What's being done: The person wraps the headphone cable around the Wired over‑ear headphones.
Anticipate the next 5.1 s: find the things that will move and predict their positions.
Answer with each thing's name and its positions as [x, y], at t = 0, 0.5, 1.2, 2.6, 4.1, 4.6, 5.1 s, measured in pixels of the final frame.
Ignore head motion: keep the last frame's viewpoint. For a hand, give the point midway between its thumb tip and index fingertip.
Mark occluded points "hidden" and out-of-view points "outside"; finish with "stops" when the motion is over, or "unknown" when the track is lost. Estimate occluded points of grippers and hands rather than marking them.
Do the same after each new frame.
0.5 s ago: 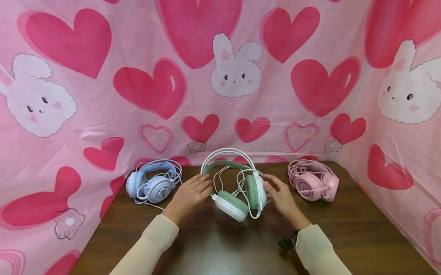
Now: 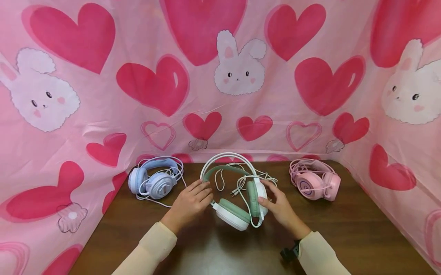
green and white wired headphones: [236, 194] [238, 202] [246, 214] [249, 216] [247, 194] [244, 178] [234, 161]
left hand: [210, 197] [215, 213] [219, 226] [216, 227] [221, 214] [221, 200] [218, 184]
right hand: [260, 190] [263, 190] [267, 191] [269, 187] [245, 185] [237, 188] [233, 186]

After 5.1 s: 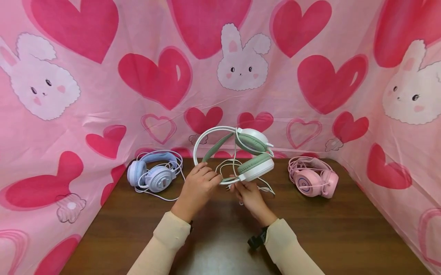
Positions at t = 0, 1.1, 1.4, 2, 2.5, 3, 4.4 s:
green and white wired headphones: [234, 157] [224, 160] [227, 168] [229, 177] [233, 182] [238, 191] [238, 215]
left hand: [218, 179] [207, 182] [209, 187] [210, 197] [213, 201] [214, 204] [204, 232]
right hand: [233, 181] [234, 209] [246, 205] [256, 195] [271, 190] [270, 186] [258, 186]

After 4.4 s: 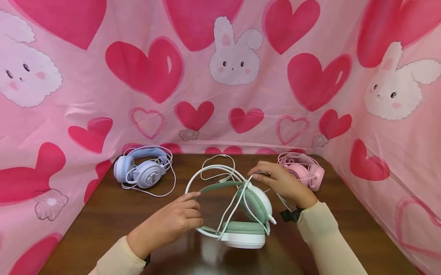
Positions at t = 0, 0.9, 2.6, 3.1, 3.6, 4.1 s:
green and white wired headphones: [233, 208] [229, 200] [247, 201] [245, 194] [234, 179] [230, 176]
left hand: [198, 226] [198, 218] [212, 224] [211, 217] [206, 203] [204, 199]
right hand: [252, 179] [247, 168] [242, 185] [239, 196] [223, 206] [217, 209]

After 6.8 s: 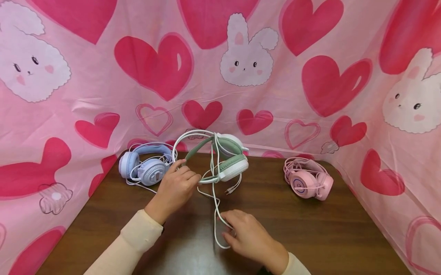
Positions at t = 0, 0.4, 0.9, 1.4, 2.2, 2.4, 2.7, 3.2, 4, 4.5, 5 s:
green and white wired headphones: [214, 157] [209, 152] [205, 150] [203, 153] [197, 153] [196, 153] [197, 153] [205, 162] [210, 168] [213, 175] [218, 182]
left hand: [196, 179] [192, 175] [188, 174] [187, 175] [181, 174] [181, 173] [181, 174] [187, 182] [191, 187] [193, 194] [196, 199]
right hand: [221, 230] [222, 225] [223, 223] [225, 239] [245, 227] [258, 218] [261, 216] [263, 205] [262, 183] [261, 173] [262, 163]

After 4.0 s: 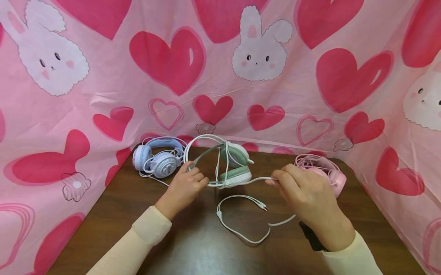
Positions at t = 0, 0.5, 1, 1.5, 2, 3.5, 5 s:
green and white wired headphones: [220, 163] [224, 170] [229, 177] [235, 183] [239, 188] [243, 196] [247, 195]
left hand: [202, 181] [204, 188] [206, 192] [209, 198] [211, 202] [213, 209] [216, 208]
right hand: [273, 179] [272, 168] [274, 159] [279, 153] [280, 150] [275, 152] [271, 156]

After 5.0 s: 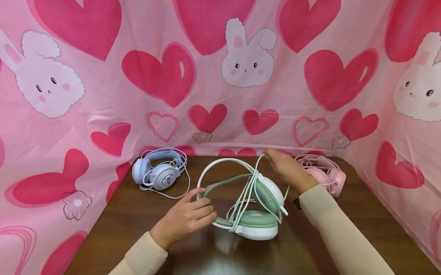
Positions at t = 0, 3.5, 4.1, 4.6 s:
green and white wired headphones: [243, 199] [245, 169] [241, 162] [238, 160]
left hand: [212, 214] [224, 189] [222, 183] [220, 181]

